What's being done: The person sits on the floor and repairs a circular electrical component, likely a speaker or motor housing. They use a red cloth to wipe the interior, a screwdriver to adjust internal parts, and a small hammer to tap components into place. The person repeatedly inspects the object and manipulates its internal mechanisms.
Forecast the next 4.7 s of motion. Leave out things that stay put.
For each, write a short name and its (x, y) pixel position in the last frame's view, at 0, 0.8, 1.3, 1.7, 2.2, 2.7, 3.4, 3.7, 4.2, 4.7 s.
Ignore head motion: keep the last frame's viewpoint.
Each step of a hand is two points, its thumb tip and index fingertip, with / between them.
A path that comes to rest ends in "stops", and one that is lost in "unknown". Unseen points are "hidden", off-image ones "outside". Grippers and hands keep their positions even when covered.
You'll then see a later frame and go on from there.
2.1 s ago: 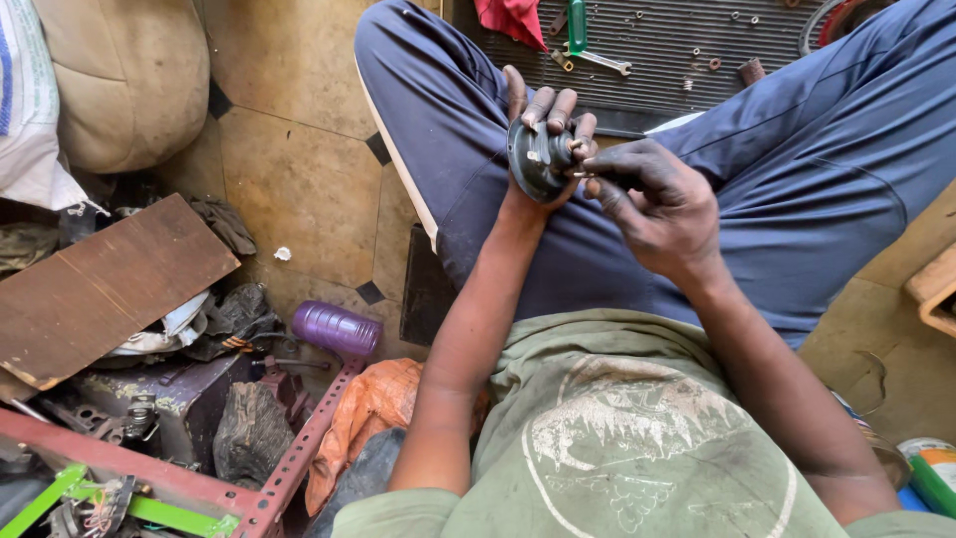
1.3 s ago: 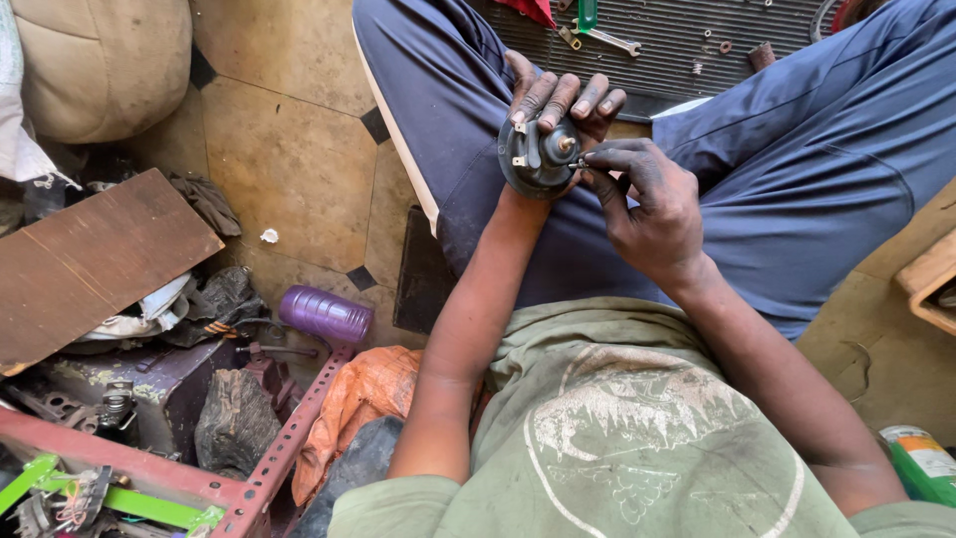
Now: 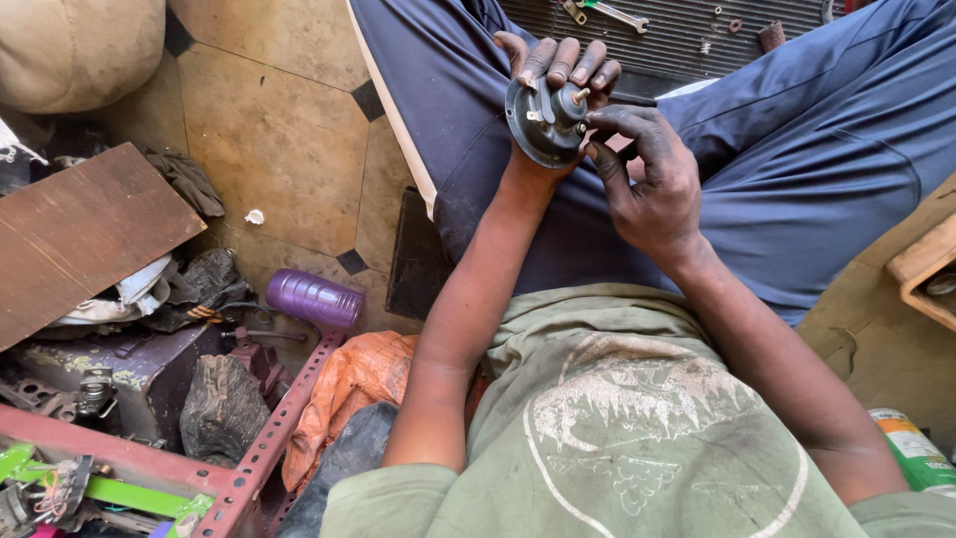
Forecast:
left hand: (496, 29)/(526, 85) (497, 24)/(536, 83) (496, 24)/(534, 78) (510, 22)/(540, 73) (520, 16)/(543, 73) (521, 22)/(537, 75) (536, 29)/(527, 82) (544, 33)/(535, 77) (542, 41)/(531, 81) (536, 39)/(525, 84)
right hand: (587, 147)/(596, 119) (594, 135)/(603, 112) (592, 134)/(595, 120) (597, 131)/(610, 112) (597, 126)/(614, 112) (592, 136)/(604, 133) (584, 136)/(601, 129) stops

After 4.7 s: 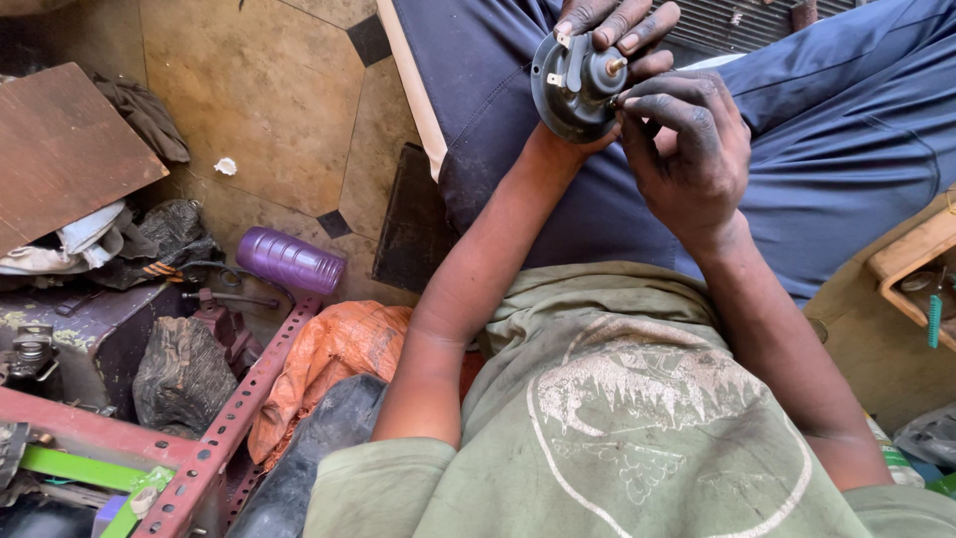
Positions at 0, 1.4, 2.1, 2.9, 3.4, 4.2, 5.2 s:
round black horn housing: (578, 87) (582, 76) (585, 73) (587, 73) (589, 76) (593, 76) (661, 33)
left hand: outside/(561, 45) (605, 87)/(600, 47) (571, 7)/(599, 29) (559, 13)/(612, 34) (555, 17)/(612, 38) (576, 18)/(610, 42) (640, 22)/outside
right hand: (615, 109)/(640, 103) (626, 102)/(652, 80) (629, 97)/(645, 86) (619, 110)/(637, 83) (621, 112)/(641, 84) (638, 98)/(642, 95) (694, 58)/(710, 44)

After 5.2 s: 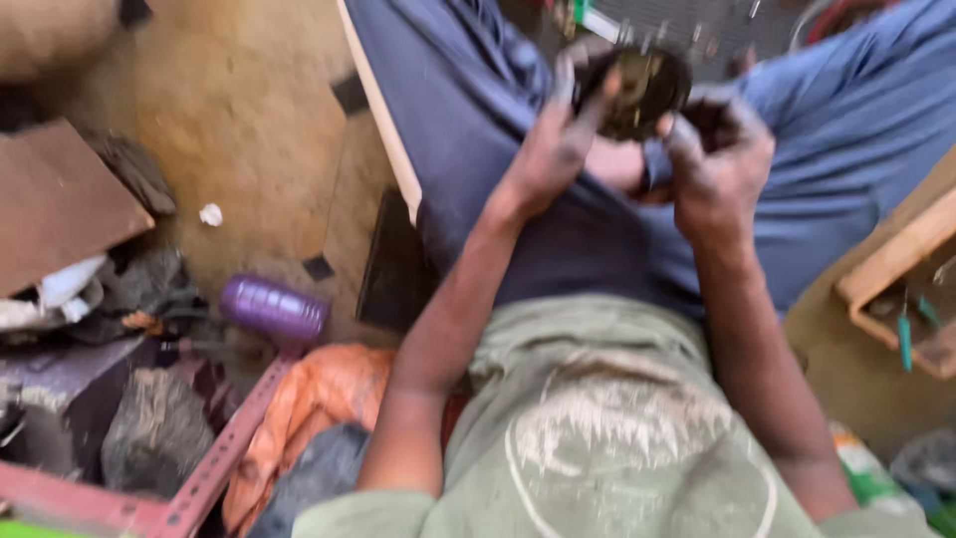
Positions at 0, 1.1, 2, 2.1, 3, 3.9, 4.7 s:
round black horn housing: (633, 93) (604, 85) (543, 53) (553, 51) (597, 50) (606, 51) (578, 38)
small pale bushing: hidden hidden (696, 76) (696, 76) (635, 64) (631, 62) hidden
left hand: (614, 85)/(620, 59) (593, 90)/(620, 83) (549, 44)/(569, 32) (562, 41)/(578, 31) (600, 49)/(607, 62) (610, 52)/(616, 64) (598, 36)/(608, 32)
right hand: (664, 114)/(679, 101) (650, 94)/(653, 88) (744, 29)/(756, 19) (707, 63)/(722, 47) (635, 82)/(645, 56) (632, 75)/(644, 54) (694, 44)/(705, 19)

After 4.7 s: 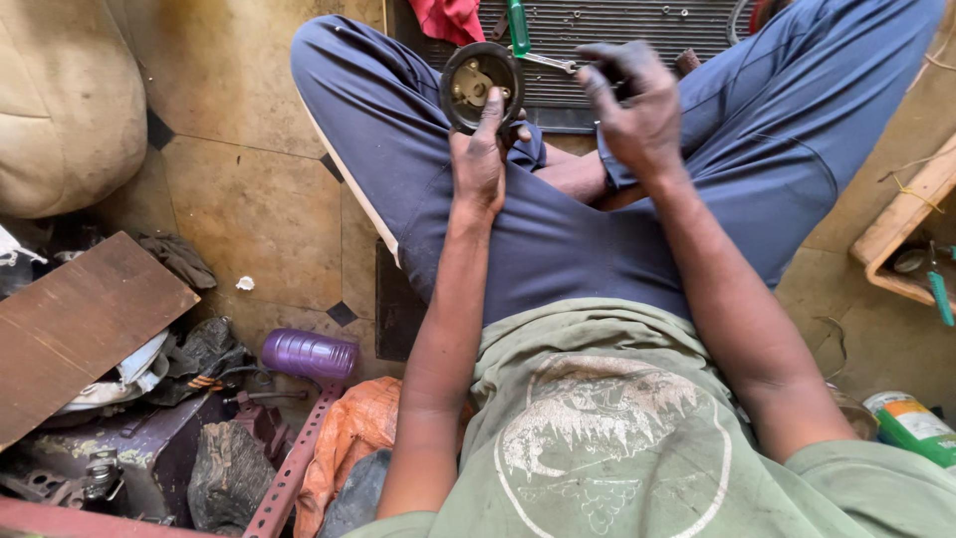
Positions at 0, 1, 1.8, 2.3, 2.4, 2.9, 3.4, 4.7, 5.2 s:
round black horn housing: (481, 90) (506, 87) (522, 85) (517, 81) (506, 80) (500, 78) (521, 78) (534, 76) (539, 79)
small brown washer: (635, 74) (635, 74) (635, 74) (635, 74) (633, 72) (624, 65) (617, 59) hidden (524, 113)
left hand: (496, 85)/(507, 78) (493, 84)/(525, 82) (511, 92)/(531, 90) (502, 87)/(530, 81) (493, 83)/(529, 87) (487, 76)/(529, 92) (515, 75)/(543, 91) (530, 78)/(557, 92) (539, 81)/(565, 103)
right hand: (576, 77)/(580, 54) (539, 94)/(554, 83) (530, 105)/(540, 85) (542, 93)/(552, 80) (592, 66)/(599, 58) (657, 53)/(671, 51) (626, 57)/(634, 51) (580, 94)/(577, 71) (572, 106)/(561, 101)

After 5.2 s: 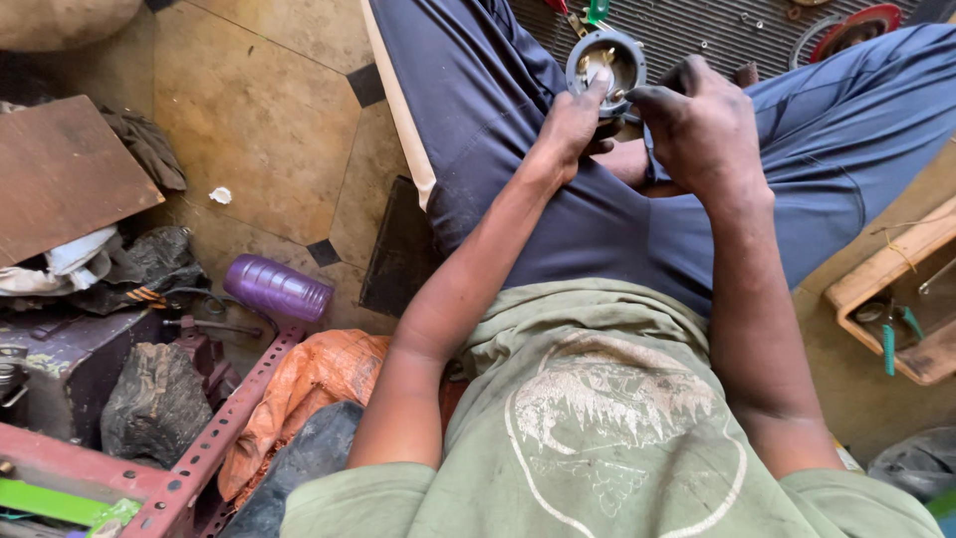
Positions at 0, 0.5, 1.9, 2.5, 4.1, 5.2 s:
round black horn housing: (605, 72) (617, 82) (600, 107) (516, 81) (560, 143) (576, 277)
left hand: (605, 73)/(621, 103) (617, 79)/(615, 119) (612, 114)/(622, 110) (533, 70)/(536, 63) (573, 148)/(594, 144) (585, 291)/(599, 306)
right hand: (648, 105)/(639, 96) (632, 110)/(646, 90) (680, 101)/(703, 80) (770, 23)/(779, 24) (567, 91)/(559, 67) unknown

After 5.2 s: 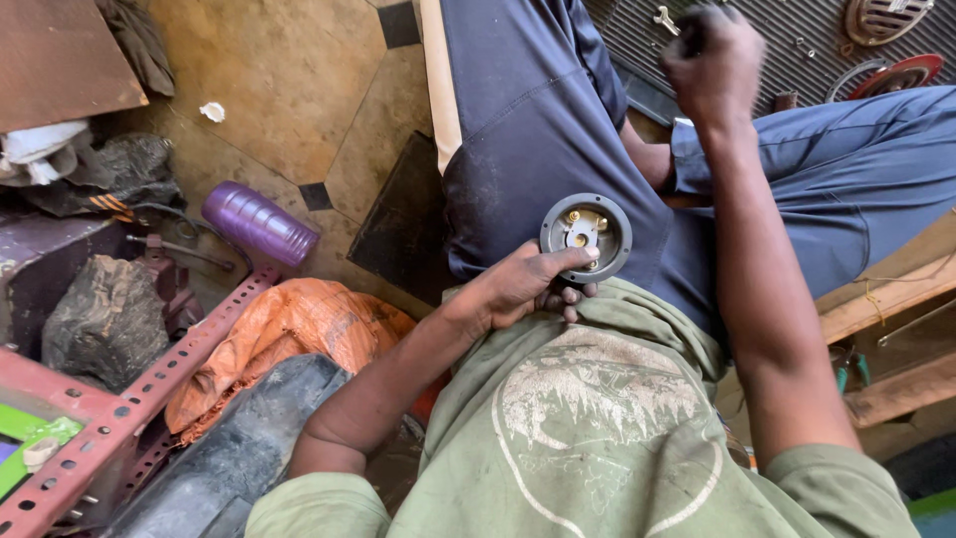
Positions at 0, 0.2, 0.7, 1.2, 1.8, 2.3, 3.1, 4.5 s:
round black horn housing: (586, 238) (585, 235) (588, 237) (586, 234) (583, 234) (582, 238) (542, 232) (541, 218)
small metal contact strip: hidden hidden (610, 221) (598, 225) (602, 242) hidden hidden hidden
left hand: (593, 252)/(598, 272) (594, 249)/(598, 270) (597, 250)/(601, 271) (593, 248)/(595, 261) (588, 247)/(595, 262) (590, 249)/(595, 263) (562, 201)/(568, 208) (571, 204)/(577, 214)

